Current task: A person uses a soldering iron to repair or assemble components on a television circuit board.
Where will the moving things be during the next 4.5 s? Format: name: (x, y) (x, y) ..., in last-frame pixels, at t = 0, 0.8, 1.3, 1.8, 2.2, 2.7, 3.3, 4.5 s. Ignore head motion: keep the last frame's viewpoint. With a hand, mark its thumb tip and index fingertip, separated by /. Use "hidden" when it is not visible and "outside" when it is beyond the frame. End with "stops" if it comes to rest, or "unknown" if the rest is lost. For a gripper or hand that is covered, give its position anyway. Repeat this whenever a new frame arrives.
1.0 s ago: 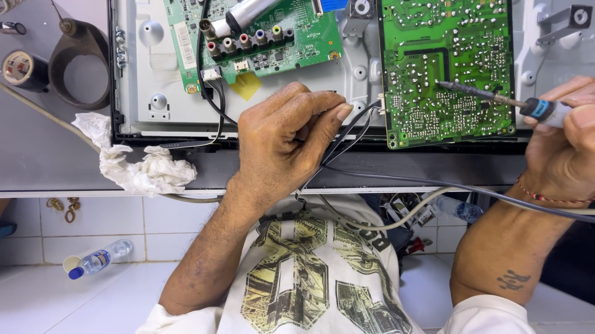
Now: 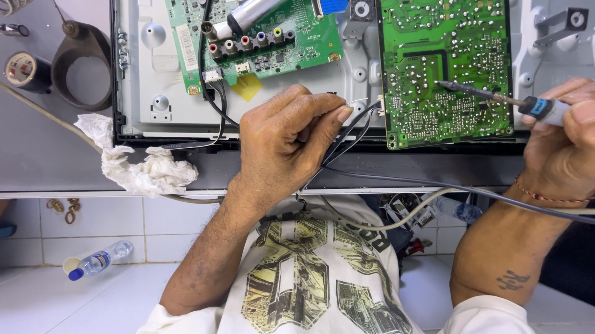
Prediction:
soldering iron: (524, 106) (533, 102) (555, 91) (530, 95) (536, 92) (570, 73) (586, 67) (557, 63)
thin piece of solder wire: (354, 103) (355, 102) (360, 102) (356, 98) (353, 96) (349, 92) (355, 113) (352, 118)
left hand: (346, 108)/(341, 114) (346, 108)/(341, 114) (354, 110)/(350, 111) (350, 104)/(345, 106) (353, 103)/(339, 114) (339, 104)/(338, 102) (349, 114)/(339, 121) (348, 119)/(331, 134)
right hand: (566, 110)/(553, 131) (578, 109)/(555, 134) outside/(569, 121) (569, 113)/(564, 117) (574, 112)/(572, 107) outside outside outside

